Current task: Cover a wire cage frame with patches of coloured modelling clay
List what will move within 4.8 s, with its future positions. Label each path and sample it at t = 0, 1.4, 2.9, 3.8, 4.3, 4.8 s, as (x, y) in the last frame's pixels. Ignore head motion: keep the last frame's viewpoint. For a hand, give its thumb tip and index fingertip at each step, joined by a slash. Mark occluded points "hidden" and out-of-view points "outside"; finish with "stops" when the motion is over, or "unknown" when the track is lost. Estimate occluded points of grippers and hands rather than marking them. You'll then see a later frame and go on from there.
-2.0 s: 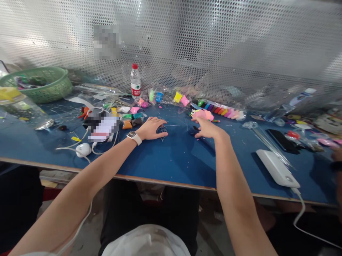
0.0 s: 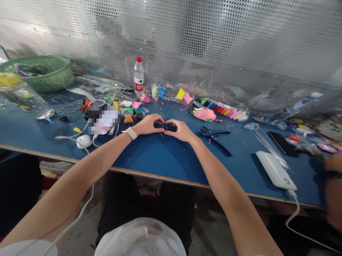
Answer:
dark brown clay packet: (138, 117) (138, 117) hidden hidden (155, 125) (154, 127)
left hand: (164, 130)/(163, 124) (163, 129)/(163, 124) (147, 118)/(148, 118) (152, 119)/(153, 117) (159, 105)/(164, 110) (156, 108)/(163, 110)
right hand: (164, 132)/(163, 124) (163, 132)/(162, 124) (164, 131)/(164, 123) (164, 132)/(164, 123) (160, 125)/(158, 120) (157, 128)/(158, 129)

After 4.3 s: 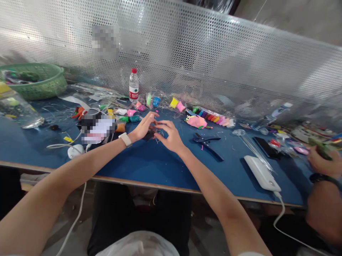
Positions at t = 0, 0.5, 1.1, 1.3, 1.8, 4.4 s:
dark brown clay packet: (150, 133) (149, 135) (151, 134) (154, 127) (157, 129) (156, 131)
left hand: (154, 114)/(158, 118) (151, 117)/(157, 119) (154, 119)/(160, 123) (161, 131)/(159, 126) (161, 130)/(156, 132) unknown
right hand: (154, 132)/(153, 128) (152, 136)/(153, 136) (154, 134)/(156, 136) (162, 126)/(163, 129) (159, 131)/(159, 126) (159, 128)/(159, 129)

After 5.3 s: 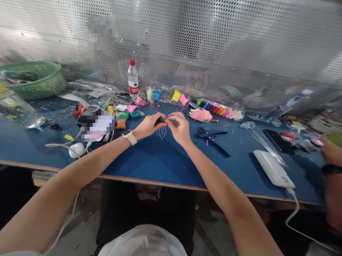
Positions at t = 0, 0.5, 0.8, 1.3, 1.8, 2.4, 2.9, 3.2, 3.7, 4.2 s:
left hand: (165, 123)/(165, 120) (162, 121)/(157, 125) (163, 121)/(160, 123) (163, 118)/(162, 118) (161, 122)/(161, 124) (162, 122)/(162, 124) (163, 121)/(162, 124) (163, 122)/(163, 124) (163, 122)/(163, 124) (162, 124)/(162, 126)

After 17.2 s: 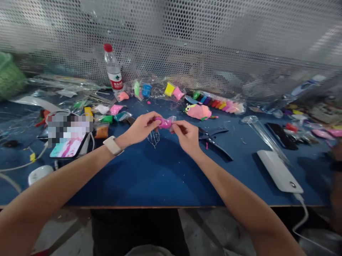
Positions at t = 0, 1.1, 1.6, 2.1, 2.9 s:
magenta clay packet: (166, 123) (163, 125) (159, 129) (161, 132) (157, 133)
left hand: (163, 121)/(164, 122) (162, 134)/(159, 133) (157, 134)/(158, 137) (156, 137)/(156, 139) (156, 126)/(155, 130)
right hand: (172, 124)/(171, 126) (164, 133)/(165, 137) (162, 137)/(163, 142) (166, 135)/(161, 140) (161, 137)/(159, 132)

